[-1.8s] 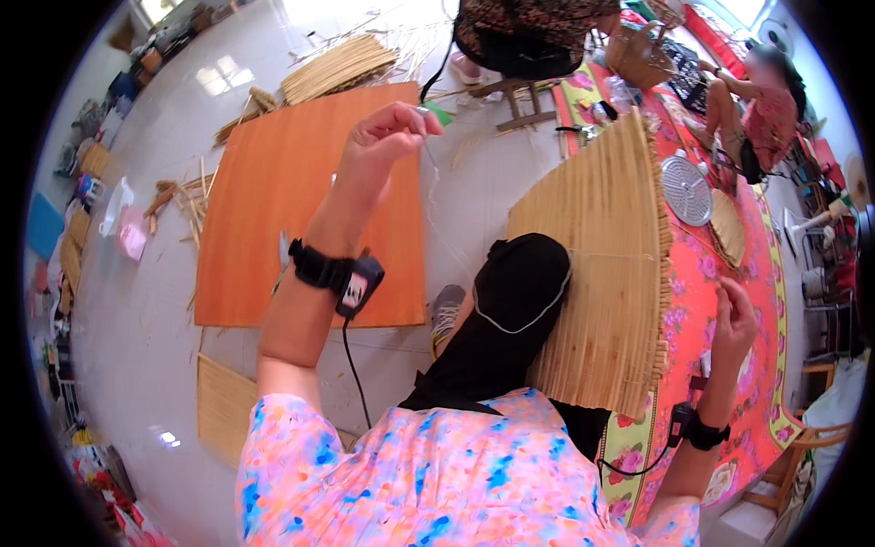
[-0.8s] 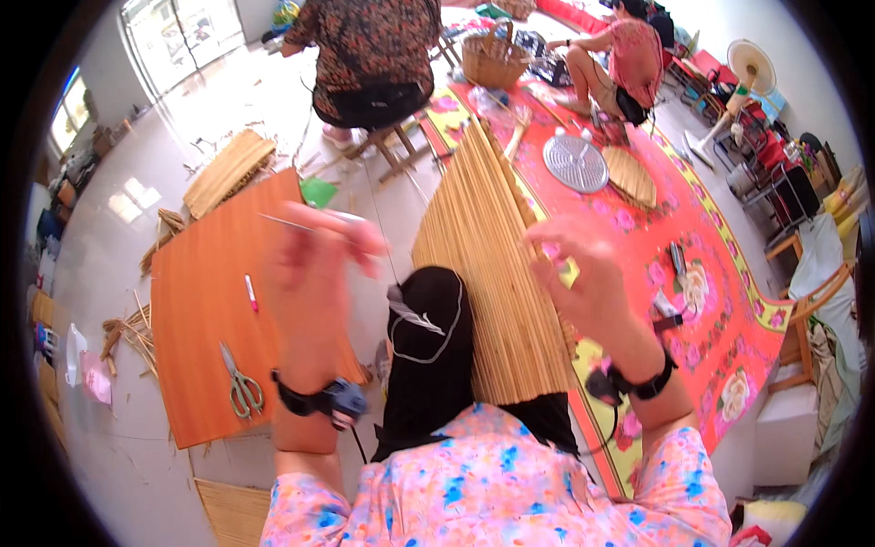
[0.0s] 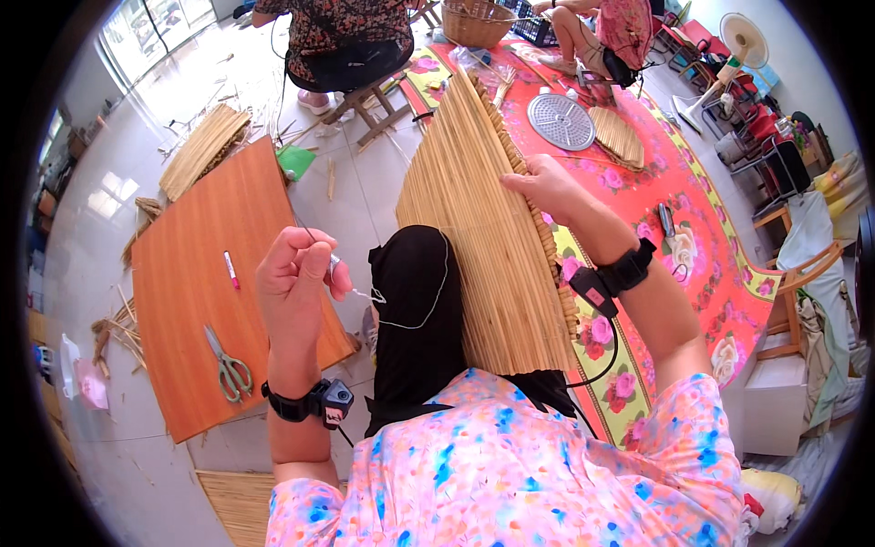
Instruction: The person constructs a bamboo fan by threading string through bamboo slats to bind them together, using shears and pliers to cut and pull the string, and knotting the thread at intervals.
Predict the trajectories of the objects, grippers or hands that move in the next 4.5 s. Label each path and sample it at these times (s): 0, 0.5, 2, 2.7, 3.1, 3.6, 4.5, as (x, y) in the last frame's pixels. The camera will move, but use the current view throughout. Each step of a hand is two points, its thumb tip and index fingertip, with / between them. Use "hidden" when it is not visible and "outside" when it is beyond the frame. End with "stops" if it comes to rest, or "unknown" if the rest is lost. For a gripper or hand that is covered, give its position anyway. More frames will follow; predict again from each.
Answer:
bamboo slat panel: (481, 230) (478, 203) (499, 240) (501, 241) (501, 241) (503, 239) (470, 230)
white string: (417, 325) (424, 320) (447, 257) stops
long metal needle: (306, 232) hidden (506, 304) (510, 303) (510, 302) (511, 301) (479, 306)
left hand: (318, 239)/(327, 244) (391, 264)/(399, 239) (479, 315)/(486, 307) (486, 312)/(492, 307) (487, 312)/(493, 305) (487, 310)/(493, 304) (447, 314)/(460, 305)
right hand: (500, 180)/(503, 181) (511, 196)/(524, 183) (523, 319)/(529, 299) (526, 319)/(529, 305) (526, 317)/(532, 301) (526, 318)/(535, 301) (493, 332)/(503, 289)

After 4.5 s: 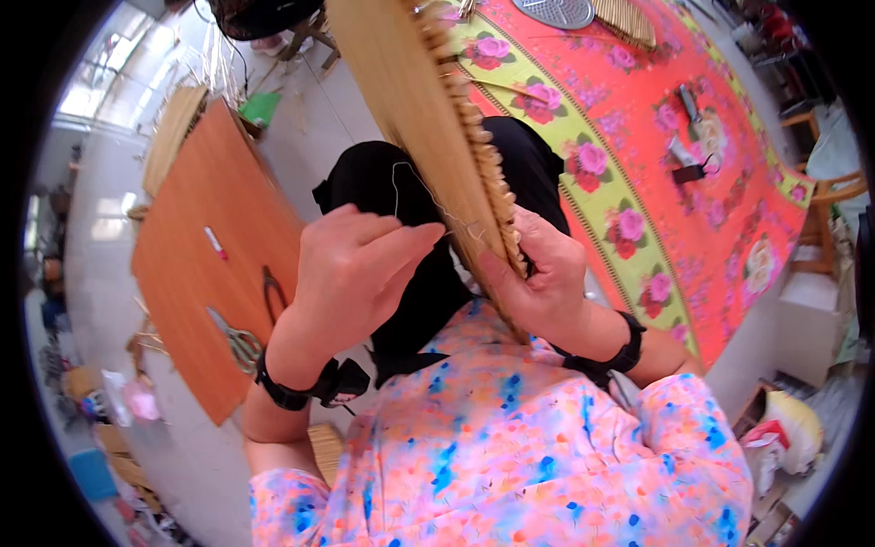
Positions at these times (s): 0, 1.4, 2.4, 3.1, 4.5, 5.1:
bamboo slat panel: (431, 130) (446, 132) (450, 126) (394, 107) (375, 90) (373, 76)
long metal needle: (455, 231) (459, 213) (467, 218) hidden hidden (399, 250)
left hand: (415, 249)/(428, 234) (428, 232)/(429, 219) (432, 244)/(435, 232) (397, 260)/(396, 251) (386, 265)/(389, 255) (390, 260)/(392, 253)
right hand: (485, 258)/(488, 201) (493, 243)/(501, 178) (489, 253)/(497, 202) (449, 267)/(456, 196) (446, 268)/(450, 190) (441, 272)/(442, 201)

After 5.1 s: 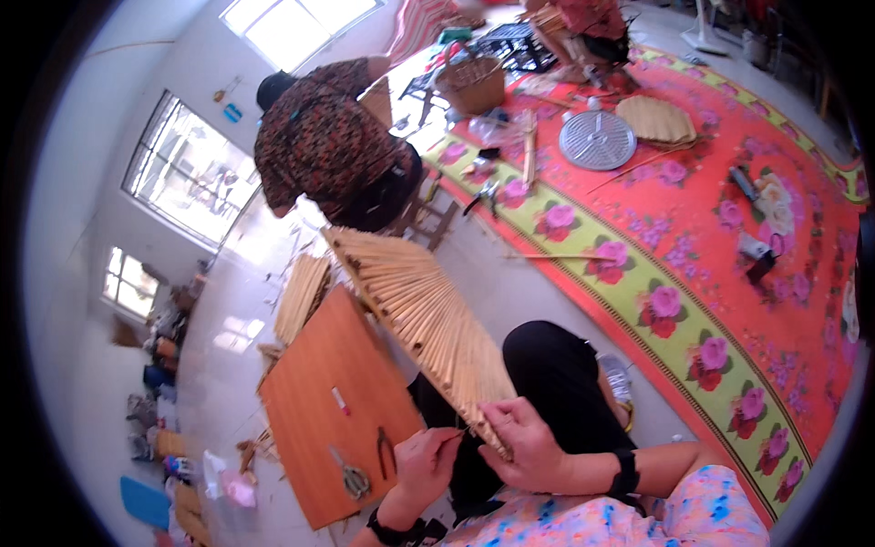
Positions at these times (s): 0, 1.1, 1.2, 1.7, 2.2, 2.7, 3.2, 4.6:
bamboo slat panel: (431, 317) (439, 314) (443, 304) (438, 323) (442, 309) (438, 306) (439, 317) (454, 192)
white string: hidden (452, 387) (453, 381) (449, 391) hidden hidden hidden (412, 454)
long metal needle: (462, 432) hidden hidden (480, 402) (488, 397) (496, 392) (504, 387) hidden
left hand: (456, 438)/(457, 434) (481, 409)/(482, 413) (483, 405)/(484, 409) (463, 412)/(465, 408) (463, 404)/(459, 403) (460, 410)/(455, 410) (472, 406)/(466, 398) (390, 219)/(373, 214)
right hand: (487, 449)/(485, 403) (504, 427)/(500, 384) (506, 426)/(501, 385) (489, 432)/(487, 386) (487, 429)/(485, 387) (485, 433)/(485, 387) (492, 429)/(490, 386) (518, 337)/(491, 317)

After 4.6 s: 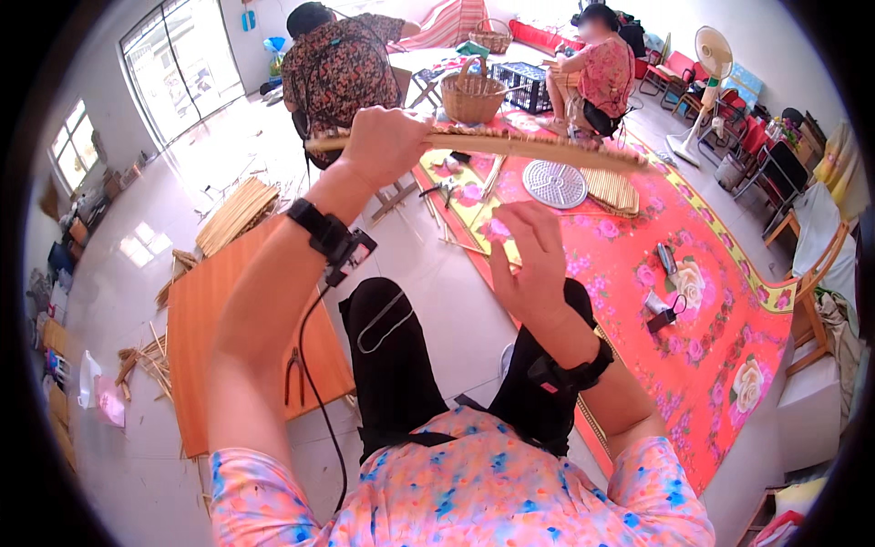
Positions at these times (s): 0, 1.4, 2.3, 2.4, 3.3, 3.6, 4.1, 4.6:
bamboo slat panel: (479, 145) (441, 223) (459, 250) (462, 245) (480, 263) (479, 259) (490, 263) (485, 263)
dark metal pliers: (294, 373) (294, 373) (294, 373) (294, 373) (294, 373) (294, 373) (294, 373) (312, 316)
left hand: (424, 142)/(413, 133) (450, 297)/(426, 273) (494, 364)/(470, 313) (496, 366)/(473, 312) (296, 368)/(278, 353) (311, 385)/(289, 372) (292, 387)/(272, 375) (312, 322)/(322, 322)
right hand: (503, 240)/(501, 210) (439, 255)/(450, 232) (485, 282)/(495, 261) (482, 270)/(498, 250) (526, 259)/(541, 248) (526, 255)/(544, 241) (529, 265)/(546, 253) (518, 275)/(537, 255)

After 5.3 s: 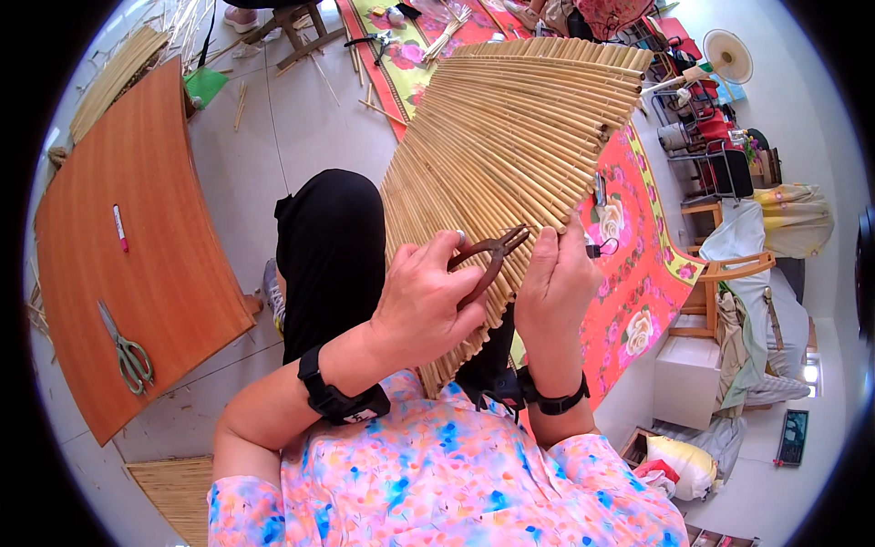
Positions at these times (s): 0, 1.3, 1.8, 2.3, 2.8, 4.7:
bamboo slat panel: (489, 171) (456, 153) (460, 156) (496, 169) (519, 196) (534, 180)
white string: hidden (420, 213) (454, 202) (454, 202) (473, 207) (550, 233)
long metal needle: (520, 230) (316, 229) (341, 193) stops
dark metal pliers: (488, 257) (270, 285) (175, 289) hidden hidden (326, 302)
left hand: (474, 298)/(473, 285) (273, 309)/(270, 313) (188, 305)/(176, 304) (227, 238)/(217, 213) (430, 208)/(426, 200) (412, 200)/(413, 194)
right hand: (545, 229)/(566, 203) (520, 213)/(537, 192) (508, 209)/(524, 184) (477, 250)/(507, 200) (471, 242)/(458, 210) (609, 285)/(568, 274)

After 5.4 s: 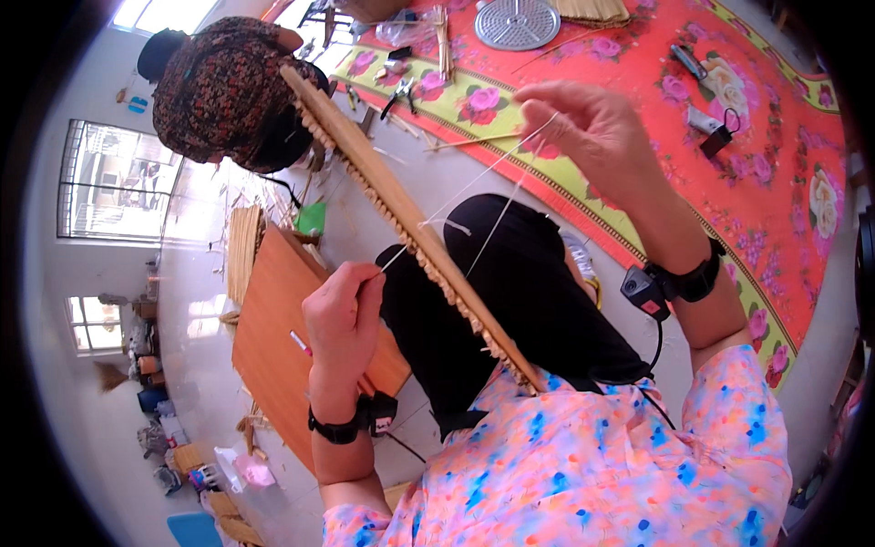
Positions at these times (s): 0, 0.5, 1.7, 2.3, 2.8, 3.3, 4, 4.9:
bamboo slat panel: (414, 230) (414, 230) (414, 230) (414, 230) (394, 224) (396, 229) (391, 234) (388, 235)
white string: (499, 164) (491, 132) (424, 222) (442, 221) (452, 243) (429, 246) (446, 231) (436, 225)
left hand: (377, 277)/(374, 276) (373, 274)/(370, 276) (298, 394)/(299, 400) (343, 292)/(339, 265) (392, 270)/(392, 268) (381, 274)/(380, 270) (382, 275)/(381, 274) (374, 287)/(374, 285)
right hand: (524, 109)/(513, 103) (540, 49)/(547, 53) (451, 150)/(446, 191) (463, 185)/(450, 206) (500, 217)/(494, 193) (458, 243)/(454, 223) (518, 218)/(501, 220) (526, 257)/(460, 207)

